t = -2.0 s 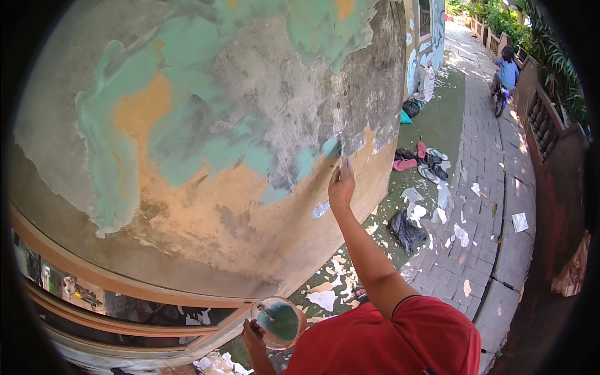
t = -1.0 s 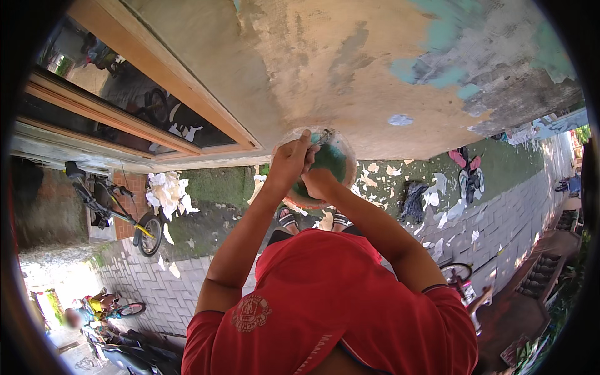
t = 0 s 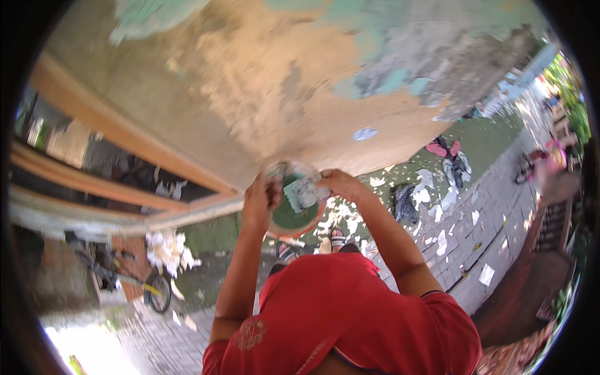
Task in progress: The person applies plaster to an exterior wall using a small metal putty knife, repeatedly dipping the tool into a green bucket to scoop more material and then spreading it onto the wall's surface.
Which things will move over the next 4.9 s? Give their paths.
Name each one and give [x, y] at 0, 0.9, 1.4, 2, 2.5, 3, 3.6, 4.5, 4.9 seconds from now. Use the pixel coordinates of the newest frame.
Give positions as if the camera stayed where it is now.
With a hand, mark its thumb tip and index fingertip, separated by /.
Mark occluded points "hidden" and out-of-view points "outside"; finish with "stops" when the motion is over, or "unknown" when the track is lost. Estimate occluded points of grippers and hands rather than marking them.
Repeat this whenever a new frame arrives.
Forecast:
small metal putty knife: [306, 193] [372, 93] [393, 85] [382, 91] [403, 82] [417, 98] [411, 103] [377, 92] [427, 116]
small bucket of green plaster: [292, 199] [245, 226] [251, 227] [244, 231] [248, 230] [247, 231] [244, 233] [251, 231] [249, 235]
left hand: [261, 173]/[279, 181] [212, 206]/[224, 212] [216, 208]/[227, 214] [213, 211]/[223, 218] [216, 212]/[225, 218] [214, 215]/[224, 221] stops
right hand: [318, 184]/[313, 183] [364, 111]/[376, 94] [382, 97]/[397, 84] [366, 106]/[382, 92] [386, 96]/[401, 82] [403, 109]/[419, 100] [401, 115]/[413, 108] [372, 114]/[381, 102] [421, 123]/[430, 118]

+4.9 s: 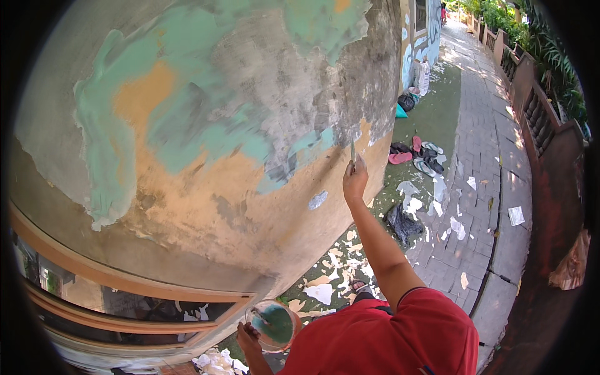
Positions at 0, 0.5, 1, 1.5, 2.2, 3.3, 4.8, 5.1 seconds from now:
small metal putty knife: [353, 153] [343, 162] [314, 163] [301, 164] [297, 162] [354, 164] [329, 158] [347, 158]
small bucket of green plaster: [272, 325] [274, 326] [276, 322] [275, 320] [275, 319] [275, 321] [281, 314] [283, 314]
left hand: [238, 323]/[248, 324] [238, 325]/[248, 326] [240, 320]/[251, 322] [241, 318]/[251, 320] [240, 316]/[250, 318] [243, 319]/[253, 320] [247, 314]/[257, 316] [248, 314]/[257, 316]
right hand: [353, 162]/[357, 152] [343, 174]/[345, 166] [314, 181]/[318, 163] [305, 176]/[312, 157] [297, 176]/[304, 157] [353, 168]/[353, 167] [325, 168]/[331, 158] [343, 169]/[348, 161]

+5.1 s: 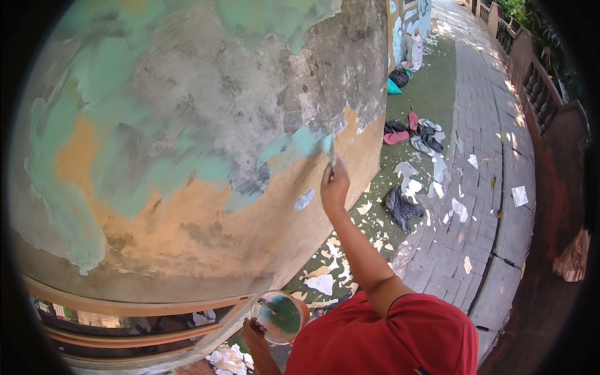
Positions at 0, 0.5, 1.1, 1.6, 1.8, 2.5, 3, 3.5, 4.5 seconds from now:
small metal putty knife: [333, 155] [297, 156] [301, 164] [281, 281] [274, 303] [270, 269] [275, 285] [292, 241] [285, 169]
small bucket of green plaster: [279, 317] [279, 319] [280, 319] [271, 309] [263, 307] [257, 317] [258, 311] [267, 310] [276, 303]
left hand: [244, 319]/[254, 320] [245, 319]/[255, 321] [245, 319]/[255, 320] [241, 305]/[254, 306] [234, 298]/[252, 298] [232, 299]/[252, 299] [227, 301]/[244, 299] [230, 305]/[245, 302] [237, 306]/[249, 305]
right hand: [328, 167]/[334, 157] [299, 177]/[305, 161] [300, 174]/[303, 163] [291, 277]/[292, 271] [282, 297]/[278, 292] [279, 301]/[278, 297] [277, 278]/[281, 275] [302, 236]/[296, 238] [296, 164]/[291, 164]

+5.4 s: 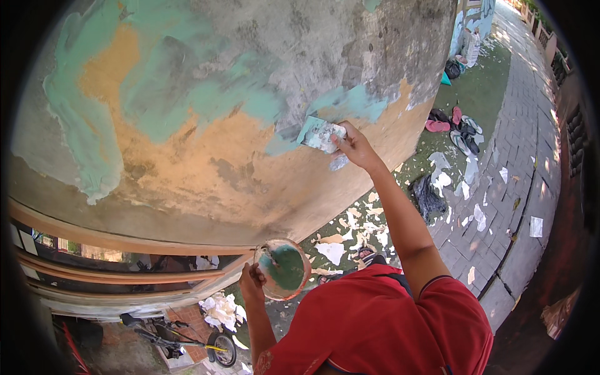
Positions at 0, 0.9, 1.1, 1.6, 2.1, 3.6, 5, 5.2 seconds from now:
small metal putty knife: [322, 135] [353, 130] [331, 133] [338, 122] [335, 140] hidden [298, 156] [291, 150]
small bucket of green plaster: [281, 268] [284, 270] [284, 271] [283, 273] [284, 267] [285, 265] [273, 281] [269, 289]
left hand: [245, 264]/[257, 265] [247, 268]/[258, 269] [246, 269]/[257, 270] [246, 269]/[257, 270] [246, 264]/[258, 265] [261, 251]/[279, 253] [240, 272]/[253, 272] [235, 280]/[247, 281]
right hand: [334, 136]/[334, 133] [360, 133]/[362, 128] [347, 133]/[347, 127] [350, 124]/[351, 117] [349, 142]/[347, 135] [300, 260]/[302, 259] [305, 163]/[303, 162] [297, 157]/[294, 158]

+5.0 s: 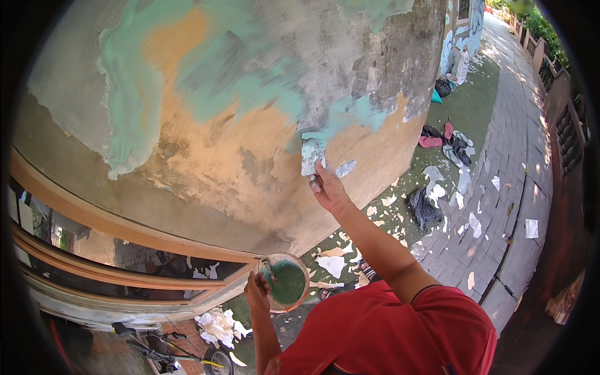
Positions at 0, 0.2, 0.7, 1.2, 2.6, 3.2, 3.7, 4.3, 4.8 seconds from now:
small metal putty knife: [312, 156] [305, 152] [315, 151] [306, 151] [308, 180] [286, 224] [282, 270] [296, 248] [295, 243]
small bucket of green plaster: [282, 282] [277, 291] [278, 293] [272, 294] [275, 289] [273, 287] [274, 270] [286, 267] [288, 264]
left hand: [249, 273]/[261, 274] [243, 282]/[254, 283] [242, 289]/[253, 291] [238, 288]/[249, 290] [240, 282]/[252, 285] [241, 279]/[252, 281] [245, 260]/[263, 263] [267, 253]/[285, 258] [268, 250]/[286, 253]
right hand: [319, 162]/[316, 162] [310, 159]/[307, 160] [316, 160]/[311, 160] [307, 160]/[303, 160] [315, 184]/[311, 184] [296, 223]/[296, 225] [288, 266]/[286, 260] [297, 269]/[297, 270] [303, 267]/[303, 266]

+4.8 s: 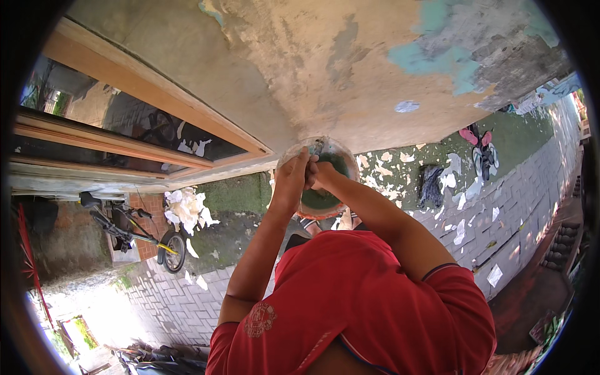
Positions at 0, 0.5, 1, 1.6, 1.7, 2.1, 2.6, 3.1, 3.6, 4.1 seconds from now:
small metal putty knife: [314, 152] [316, 152] [322, 170] [409, 60] [409, 55] [371, 59] [374, 56] [371, 51] [367, 49] [380, 44]
small bucket of green plaster: [318, 177] [323, 173] [317, 173] [277, 189] [274, 192] [273, 191] [275, 192] [273, 195] stops
left hand: [303, 150]/[318, 162] [302, 148]/[318, 159] [282, 148]/[298, 156] [242, 165]/[255, 171] [237, 168]/[250, 174] [235, 169]/[247, 176] [237, 169]/[249, 176] [238, 172]/[248, 178] stops
right hand: [311, 181]/[311, 179] [311, 182]/[305, 174] [334, 168]/[333, 159] [409, 71]/[404, 66] [409, 66]/[403, 61] [376, 71]/[368, 68] [377, 66]/[371, 64] [377, 61]/[368, 61] [373, 61]/[362, 59] [379, 55]/[370, 52]

